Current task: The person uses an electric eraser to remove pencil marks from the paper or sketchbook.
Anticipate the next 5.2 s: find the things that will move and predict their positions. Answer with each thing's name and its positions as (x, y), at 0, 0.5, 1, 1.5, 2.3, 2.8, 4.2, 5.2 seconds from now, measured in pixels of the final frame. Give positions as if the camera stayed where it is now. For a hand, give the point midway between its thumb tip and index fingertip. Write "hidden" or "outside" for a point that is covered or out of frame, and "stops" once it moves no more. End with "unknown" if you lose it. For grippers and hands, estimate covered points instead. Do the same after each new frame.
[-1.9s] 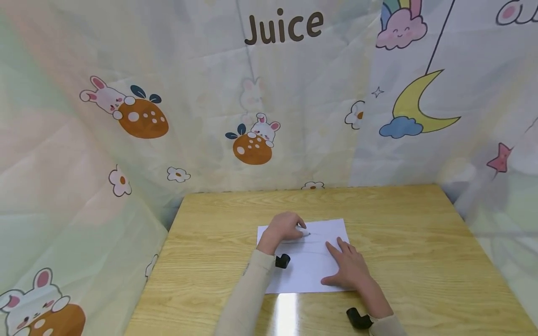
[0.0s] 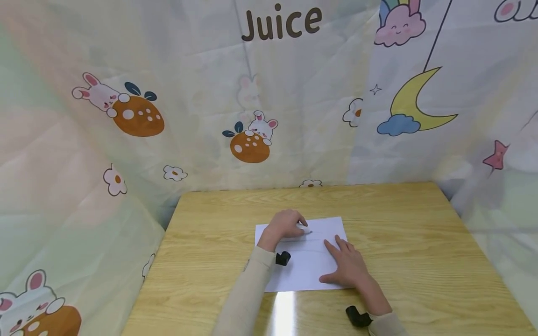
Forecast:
white electric eraser: (303, 228) (303, 228) (307, 228) (309, 230) (314, 230) (299, 231) (264, 244) (267, 241)
left hand: (308, 231) (309, 231) (312, 231) (315, 232) (320, 232) (304, 234) (270, 246) (271, 243)

